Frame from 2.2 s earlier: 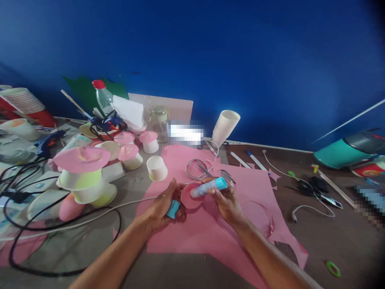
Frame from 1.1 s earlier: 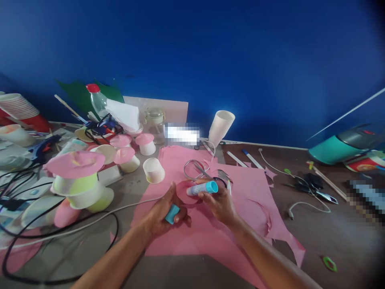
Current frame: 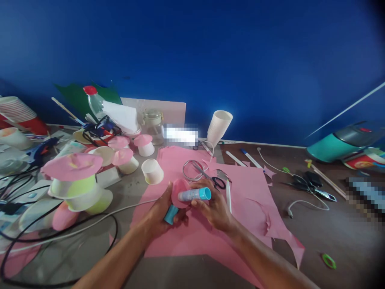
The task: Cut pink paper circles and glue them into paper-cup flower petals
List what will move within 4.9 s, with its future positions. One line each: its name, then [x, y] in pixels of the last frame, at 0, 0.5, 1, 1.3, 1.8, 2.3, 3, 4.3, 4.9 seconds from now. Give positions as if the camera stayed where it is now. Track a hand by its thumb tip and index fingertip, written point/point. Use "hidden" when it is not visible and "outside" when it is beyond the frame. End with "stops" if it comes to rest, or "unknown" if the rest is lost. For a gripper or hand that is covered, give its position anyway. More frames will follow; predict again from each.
blue and white glue stick: [195, 194] [198, 194] [198, 192] [194, 197] [195, 197] [199, 195] [197, 195] [214, 176] [209, 173]
left hand: [171, 179]/[185, 206] [174, 181]/[185, 206] [172, 180]/[179, 206] [176, 181]/[183, 206] [176, 180]/[184, 183] [176, 181]/[184, 191] [176, 182]/[182, 195] [176, 183]/[178, 194] [175, 181]/[176, 196]
right hand: [191, 199]/[189, 189] [192, 197]/[191, 188] [194, 197]/[192, 187] [190, 201]/[188, 194] [192, 200]/[190, 193] [195, 197]/[193, 194] [193, 198]/[192, 191] [219, 172]/[212, 173] [220, 177]/[209, 169]

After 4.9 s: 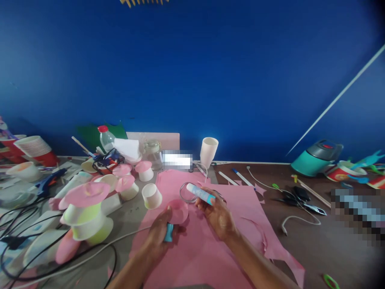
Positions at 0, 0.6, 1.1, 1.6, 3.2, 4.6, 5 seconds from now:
blue and white glue stick: [201, 193] [190, 198] [193, 198] [190, 203] [181, 202] stops
blue glue stick cap: [169, 233] [167, 232] [167, 232] [167, 231] [171, 244] hidden hidden
pink paper circle: [177, 212] [176, 211] [175, 211] [175, 211] [196, 214] [210, 198] [206, 202]
short white paper cup: [152, 196] [152, 196] [152, 196] [152, 196] [152, 196] [175, 210] [193, 228]
right hand: [210, 197]/[202, 191] [191, 215]/[185, 201] [193, 217]/[187, 203] [190, 219]/[187, 210] [200, 201]/[189, 207] [217, 185]/[207, 187] [208, 200]/[198, 197]

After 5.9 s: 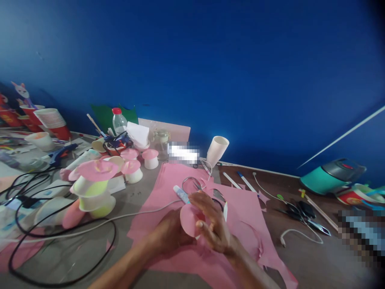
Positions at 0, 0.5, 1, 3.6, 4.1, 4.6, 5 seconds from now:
white marker with yellow ends: [226, 212] [226, 212] hidden [233, 239] [229, 240] [232, 247] [229, 241]
left hand: [195, 239]/[200, 225] [194, 234]/[201, 217] [192, 244]/[190, 201] [197, 235]/[197, 225] [197, 234]/[196, 228] [195, 235]/[194, 228] [192, 234]/[193, 227]
right hand: [198, 223]/[190, 201] [188, 226]/[182, 218] [206, 199]/[201, 190] [228, 240]/[220, 237] [225, 241]/[217, 236] [228, 246]/[220, 242] [225, 242]/[218, 236]

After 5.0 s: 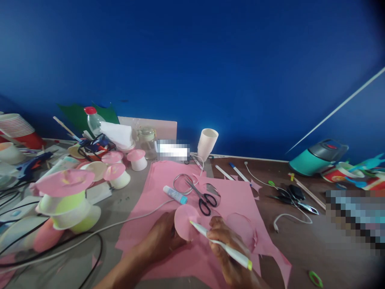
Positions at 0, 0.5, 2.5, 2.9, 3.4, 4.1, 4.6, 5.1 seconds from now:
white marker with yellow ends: [221, 244] [222, 245] [229, 251] [228, 251] [229, 254] [226, 256] [226, 259] [221, 266]
left hand: [186, 235]/[186, 228] [188, 237]/[188, 228] [188, 236]/[187, 229] [189, 236]/[188, 231] [189, 239]/[187, 225] [187, 229]/[188, 211] [183, 224]/[188, 209] [183, 219]/[189, 211]
right hand: [217, 245]/[209, 239] [218, 246]/[210, 240] [223, 247]/[215, 246] [221, 247]/[214, 246] [223, 249]/[215, 250] [219, 253]/[211, 252] [218, 257]/[211, 256] [213, 260]/[206, 261]

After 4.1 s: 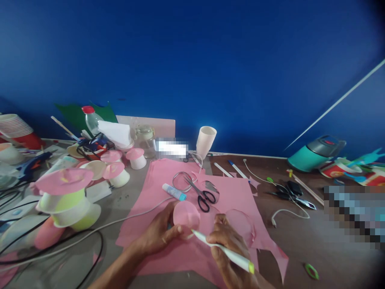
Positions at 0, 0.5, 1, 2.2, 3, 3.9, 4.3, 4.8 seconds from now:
white marker with yellow ends: [223, 250] [223, 253] [218, 260] [226, 250] [211, 220] [206, 218] [208, 221] [212, 220]
left hand: [186, 225]/[187, 207] [181, 221]/[187, 206] [182, 216]/[187, 208] [181, 216]/[186, 208] [186, 242]/[186, 203] [185, 229]/[187, 202] [184, 226]/[183, 198] [188, 235]/[179, 194]
right hand: [216, 247]/[208, 246] [216, 251]/[209, 250] [210, 255]/[203, 255] [220, 248]/[211, 240] [199, 235]/[206, 209] [200, 227]/[202, 205] [202, 226]/[201, 207] [205, 223]/[205, 207]

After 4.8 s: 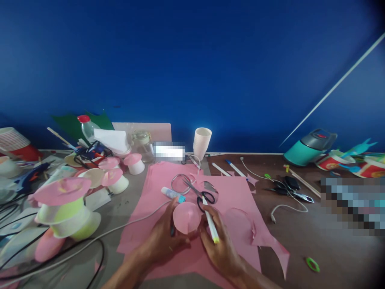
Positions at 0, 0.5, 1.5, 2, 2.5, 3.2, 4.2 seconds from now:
pink paper circle: [187, 218] [187, 218] [190, 219] [187, 219] [188, 225] [187, 232] [186, 229]
white marker with yellow ends: [211, 220] [220, 231] [216, 242] [204, 235] [200, 230] [194, 235] [193, 233]
left hand: [188, 237]/[178, 196] [185, 236]/[180, 198] [188, 228]/[181, 199] [189, 238]/[178, 199] unknown
right hand: [204, 223]/[203, 207] [211, 231]/[210, 216] [211, 241]/[203, 224] [202, 238]/[196, 217] [197, 235]/[191, 217] [196, 235]/[183, 218] [192, 233]/[179, 219]

